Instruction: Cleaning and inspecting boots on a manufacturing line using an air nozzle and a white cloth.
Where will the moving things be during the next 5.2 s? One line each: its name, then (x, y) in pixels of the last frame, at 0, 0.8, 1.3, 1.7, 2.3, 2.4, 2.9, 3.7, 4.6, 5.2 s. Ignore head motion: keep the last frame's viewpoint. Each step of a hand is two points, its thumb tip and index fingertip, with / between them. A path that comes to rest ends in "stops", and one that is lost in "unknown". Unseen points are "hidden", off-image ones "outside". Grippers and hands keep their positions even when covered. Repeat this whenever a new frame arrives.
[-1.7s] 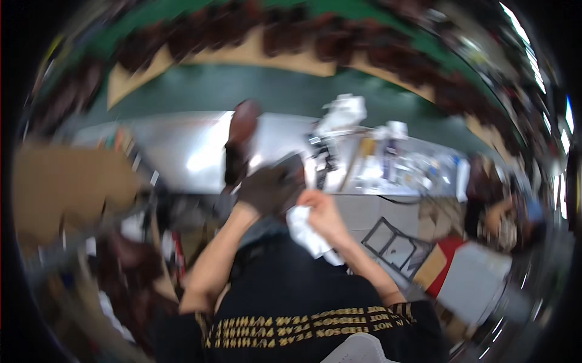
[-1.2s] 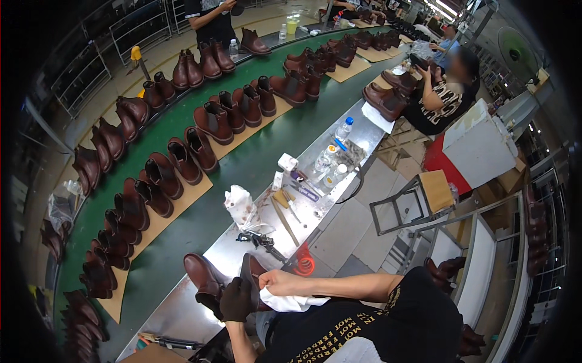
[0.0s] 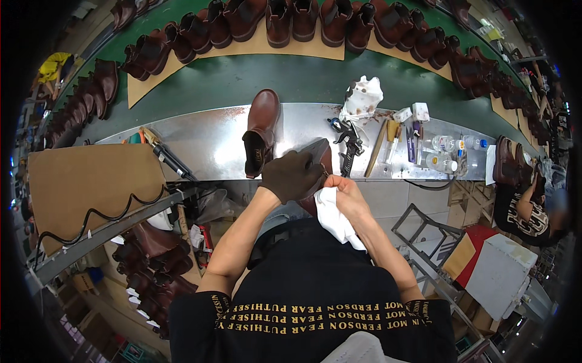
left hand: (313, 169)/(304, 169) (316, 170)/(305, 169) (326, 168)/(311, 168) (328, 168)/(312, 169) (325, 170)/(311, 168) (324, 171)/(311, 168) (318, 172)/(308, 169) (323, 169)/(311, 168) stops
right hand: (321, 194)/(324, 194) (323, 192)/(326, 192) (324, 201)/(330, 200) (325, 202)/(330, 203) (323, 200)/(329, 200) (326, 195)/(330, 196) (324, 190)/(326, 192) (323, 204)/(325, 202) (330, 196)/(336, 197) (326, 206)/(329, 203)

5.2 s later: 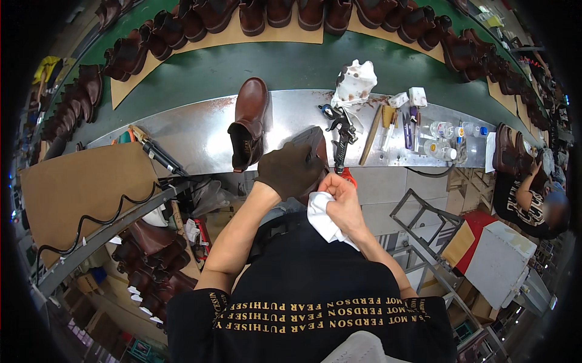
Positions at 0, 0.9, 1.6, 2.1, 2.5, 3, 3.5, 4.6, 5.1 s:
brown leather ankle boot with side zipper: (310, 163) (309, 164) (305, 178) (289, 154) (317, 162) (312, 163) (314, 162) (312, 160) (306, 157)
white wiping cloth: (324, 219) (327, 215) (388, 192) (425, 165) (420, 176) (351, 216) (343, 216) (336, 209) (326, 196)
left hand: (318, 160)/(306, 159) (313, 164)/(303, 159) (273, 170)/(277, 163) (259, 159)/(266, 151) (292, 182)/(297, 166) (303, 190)/(302, 175) (309, 179)/(302, 174) (300, 177)/(295, 170) (298, 179)/(292, 171)
right hand: (318, 198)/(321, 195) (318, 192)/(320, 192) (401, 170)/(396, 157) (442, 149)/(442, 142) (433, 159)/(437, 148) (334, 193)/(338, 185) (331, 194)/(334, 191) (324, 185)/(327, 183) (318, 180)/(321, 178)

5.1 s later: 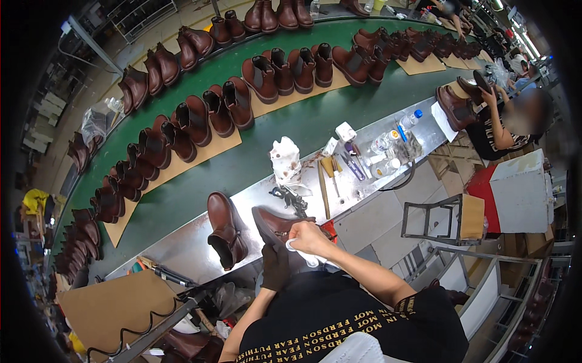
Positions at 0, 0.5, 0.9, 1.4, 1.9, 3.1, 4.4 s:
brown leather ankle boot with side zipper: (280, 233) (285, 232) (284, 232) (281, 233) (280, 233) (281, 230) (263, 216)
white wiping cloth: (307, 256) (321, 264) (324, 260) (322, 246) (325, 247) (322, 248) (384, 180)
left hand: (282, 253)/(275, 248) (284, 245)/(277, 241) (282, 247)/(276, 243) (283, 248)/(275, 242) (285, 249)/(276, 243) (284, 246)/(275, 240) (242, 224)/(257, 218)
right hand: (294, 247)/(296, 244) (308, 252)/(309, 249) (313, 253)/(304, 241) (302, 245)/(298, 237) (301, 250)/(296, 240) (301, 249)/(294, 238) (389, 159)/(387, 154)

